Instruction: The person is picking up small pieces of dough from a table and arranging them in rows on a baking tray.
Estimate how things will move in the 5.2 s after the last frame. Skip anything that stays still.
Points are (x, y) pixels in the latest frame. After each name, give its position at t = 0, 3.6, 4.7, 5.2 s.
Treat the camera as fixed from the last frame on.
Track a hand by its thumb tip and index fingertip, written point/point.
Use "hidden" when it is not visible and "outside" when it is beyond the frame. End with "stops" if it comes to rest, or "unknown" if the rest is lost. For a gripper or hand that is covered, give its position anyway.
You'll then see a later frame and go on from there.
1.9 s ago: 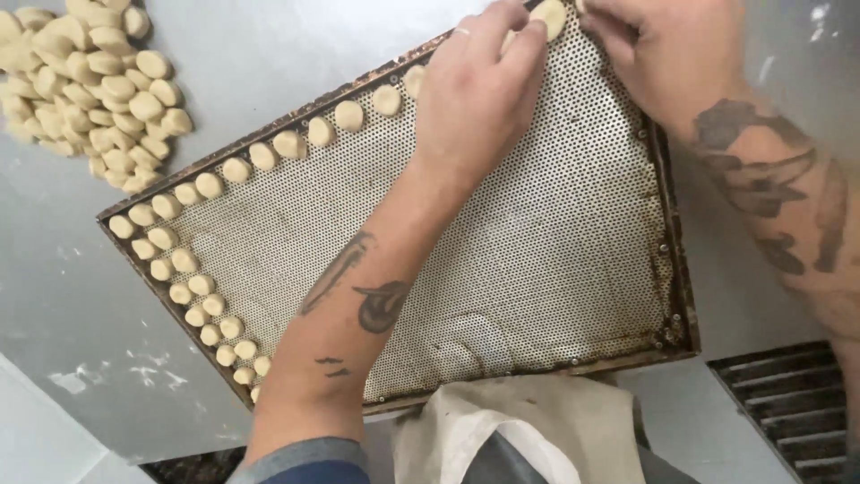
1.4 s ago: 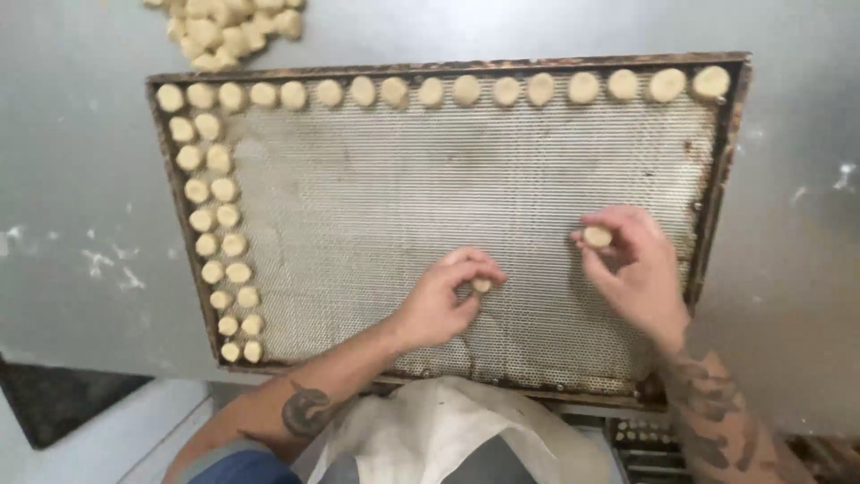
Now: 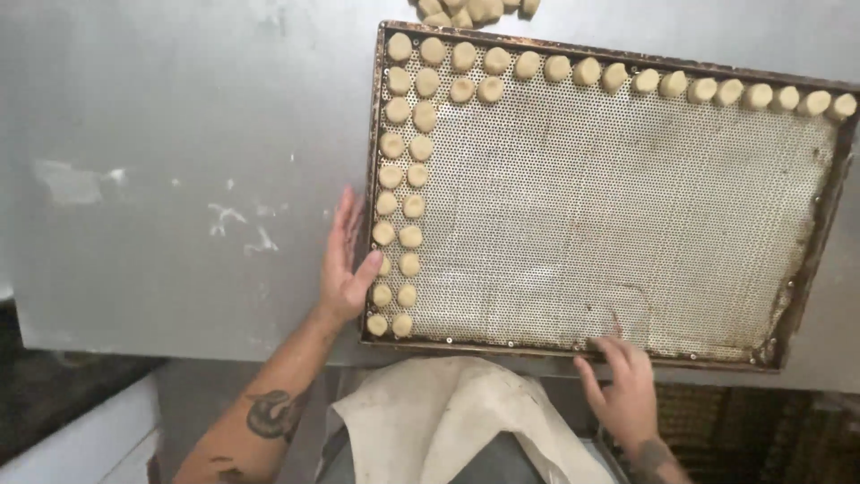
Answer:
perforated metal baking tray: (598, 208) (584, 221) stops
stack of dough pieces: hidden outside (222, 118) (339, 230)
left hand: (377, 250)/(348, 192) (147, 154)/(155, 144) (182, 179)/(186, 163) (152, 190)/(143, 157)
right hand: (577, 358)/(591, 336) (304, 10)/outside (236, 134)/(226, 104) (345, 238)/(346, 213)

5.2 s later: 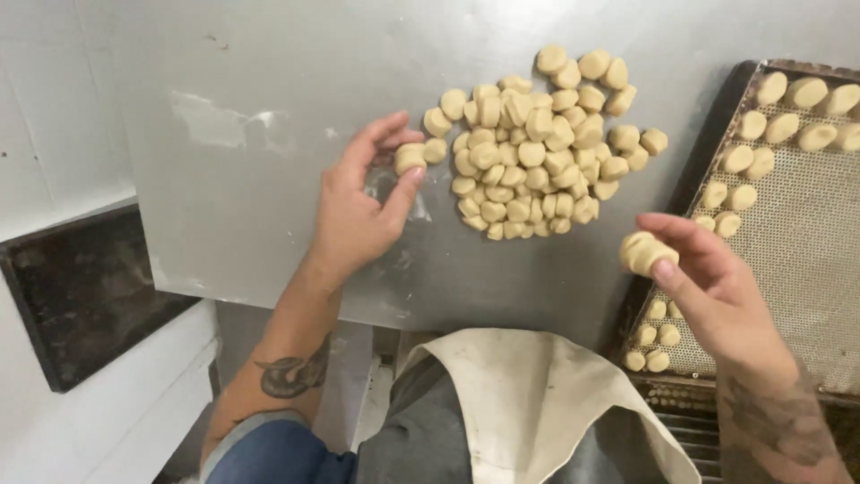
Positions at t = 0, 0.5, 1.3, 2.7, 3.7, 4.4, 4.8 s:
stack of dough pieces: (648, 254) (701, 360) (849, 190) (842, 227) (795, 236) hidden hidden
stack of dough pieces: (411, 159) (453, 200) (840, 197) (787, 224) (784, 247) hidden hidden
stack of dough pieces: hidden hidden hidden hidden hidden (371, 200) (440, 171)
left hand: (420, 171)/(413, 122) (453, 208)/(444, 175) (804, 195)/(816, 187) (758, 223)/(783, 212) (733, 273)/(744, 247) (376, 201)/(376, 186) (437, 170)/(448, 151)
right hand: (655, 266)/(640, 225) (714, 371)/(703, 325) (818, 181)/(847, 179) (811, 234)/(821, 211) (789, 269)/(807, 240) (452, 113)/(453, 98) (487, 171)/(476, 139)

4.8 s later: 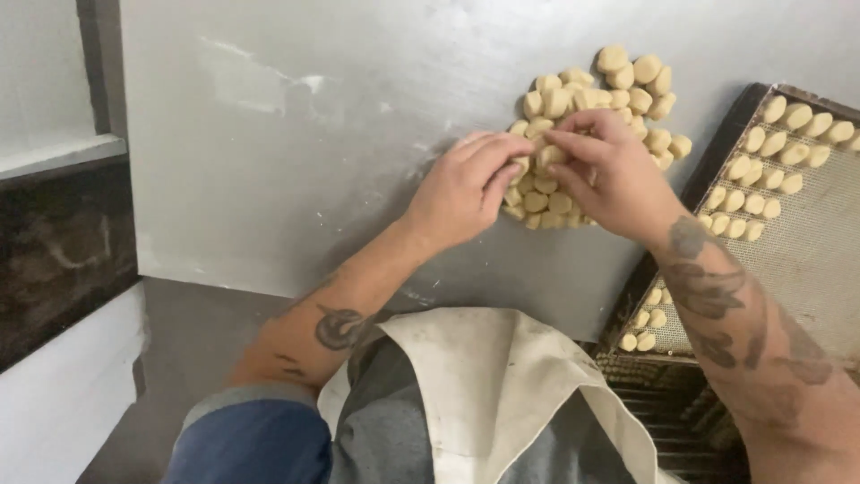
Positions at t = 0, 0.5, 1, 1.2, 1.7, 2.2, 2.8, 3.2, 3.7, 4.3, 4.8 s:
stack of dough pieces: (550, 156) (555, 137) (567, 147) (652, 157) (579, 159) (676, 261) (749, 277) (746, 252) (725, 280) (723, 271) (721, 303)
stack of dough pieces: (517, 168) (498, 181) (506, 205) (496, 217) (549, 153) (539, 160) (737, 275) (738, 253) (713, 280) (721, 272) (712, 312)
left hand: (514, 167)/(530, 149) (486, 198)/(508, 163) (508, 216)/(509, 194) (483, 228)/(506, 202) (543, 166)/(564, 128) (529, 195)/(544, 138) (736, 282)/(765, 259) (718, 272)/(740, 249) (709, 291)/(715, 276) (702, 286)/(723, 273) (712, 306)/(716, 299)
right hand: (553, 171)/(548, 139) (540, 154)/(542, 119) (571, 158)/(572, 125) (629, 171)/(636, 131) (566, 171)/(594, 160) (674, 284)/(682, 222) (734, 276)/(758, 253) (734, 265)/(747, 248) (716, 282)/(734, 273) (720, 281)/(735, 276) (709, 312)/(731, 288)

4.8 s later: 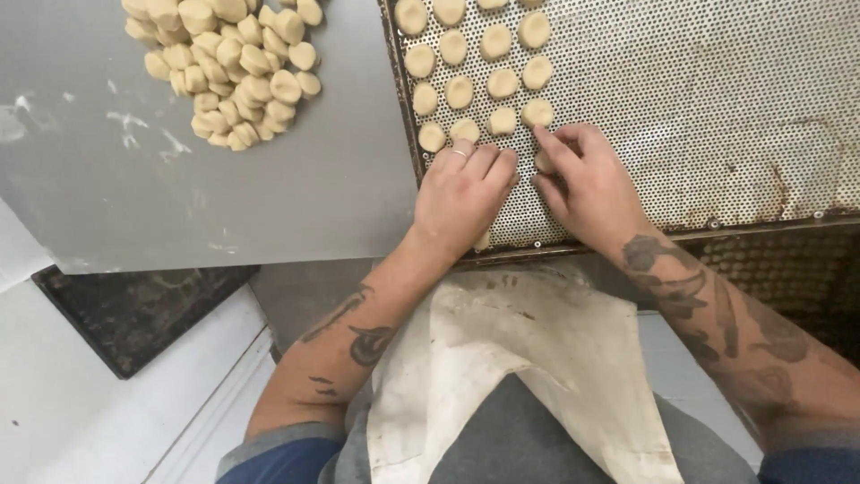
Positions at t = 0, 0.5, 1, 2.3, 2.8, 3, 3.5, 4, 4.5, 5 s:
stack of dough pieces: (544, 161) (535, 153) (545, 194) hidden hidden hidden hidden hidden hidden hidden
stack of dough pieces: (512, 177) (511, 156) (510, 203) hidden hidden hidden hidden hidden hidden hidden
stack of dough pieces: hidden hidden hidden (277, 70) (263, 59) (248, 88) (234, 6) (228, 27) (186, 4) (210, 75)
stack of dough pieces: hidden hidden hidden hidden (113, 122) (120, 86) (163, 113) (150, 84) (142, 94) (187, 102)
left hand: (509, 170)/(509, 157) (503, 175)/(514, 164) (511, 217)/(515, 188) (253, 112)/(227, 112) (100, 124)/(109, 102) (106, 90)/(114, 65) (170, 119)/(156, 110) (160, 109)/(151, 96) (148, 109)/(134, 66) (210, 129)/(168, 62)
right hand: (544, 178)/(537, 135) (540, 169)/(536, 155) (542, 205)/(546, 190) (296, 114)/(280, 84) (255, 63)/(265, 48) (251, 101)/(252, 90) (234, 31)/outside (220, 38)/outside (162, 3)/(191, 1) (199, 94)/(195, 32)

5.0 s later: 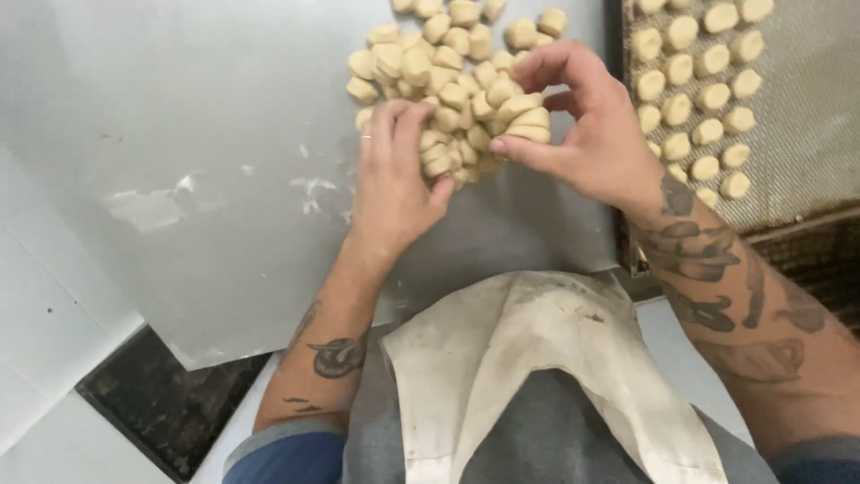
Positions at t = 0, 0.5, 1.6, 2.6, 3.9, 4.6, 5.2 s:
stack of dough pieces: (525, 120) (802, 201) (714, 187) outside outside outside outside
stack of dough pieces: (435, 153) (565, 228) (715, 204) outside hidden outside outside
left hand: (445, 177)/(433, 114) (604, 232)/(591, 198) (726, 212)/(727, 200) outside outside outside (795, 69)/(808, 12)
right hand: (499, 141)/(519, 79) (808, 210)/(793, 176) (724, 196)/(724, 187) outside outside outside (857, 6)/outside

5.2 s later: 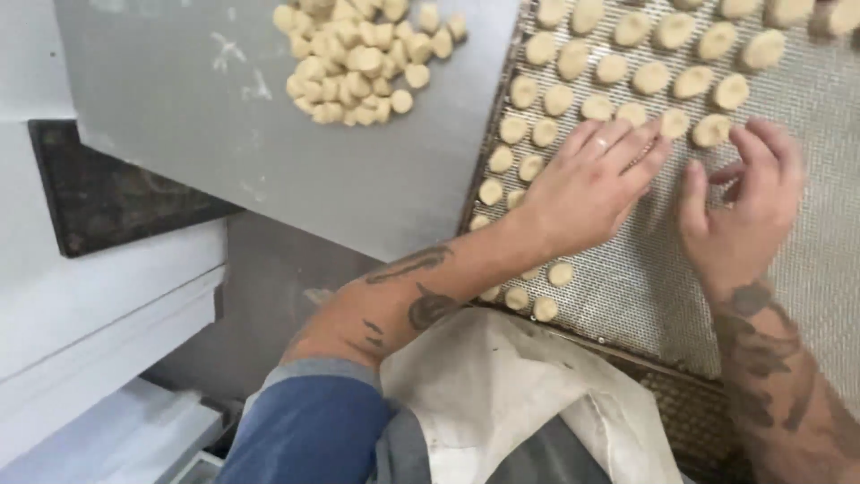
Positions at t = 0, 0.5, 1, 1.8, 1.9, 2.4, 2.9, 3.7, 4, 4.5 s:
stack of dough pieces: (673, 124) (655, 130) (655, 130) hidden hidden hidden hidden hidden hidden hidden
stack of dough pieces: hidden hidden (375, 76) (334, 125) (340, 130) (399, 102) (398, 158) (530, 287) (686, 303) (701, 193)
stack of dough pieces: hidden hidden (260, 74) (273, 102) (299, 106) (283, 117) (294, 67) (325, 110) (340, 123) (648, 176)
left hand: (630, 190)/(659, 146) (365, 115)/(340, 99) (260, 81)/(263, 59) (280, 121)/(282, 84) (287, 119)/(298, 89) (282, 129)/(286, 89) (301, 79)/(295, 49) (340, 121)/(310, 99) (354, 138)/(331, 108) (633, 183)/(650, 176)
right hand: (692, 163)/(718, 137) (399, 118)/(403, 100) (371, 84)/(380, 60) (339, 150)/(333, 111) (332, 144)/(341, 98) (380, 116)/(415, 97) (375, 169)/(423, 136) (510, 302)/(551, 263) (682, 317)/(688, 272) (683, 190)/(704, 173)

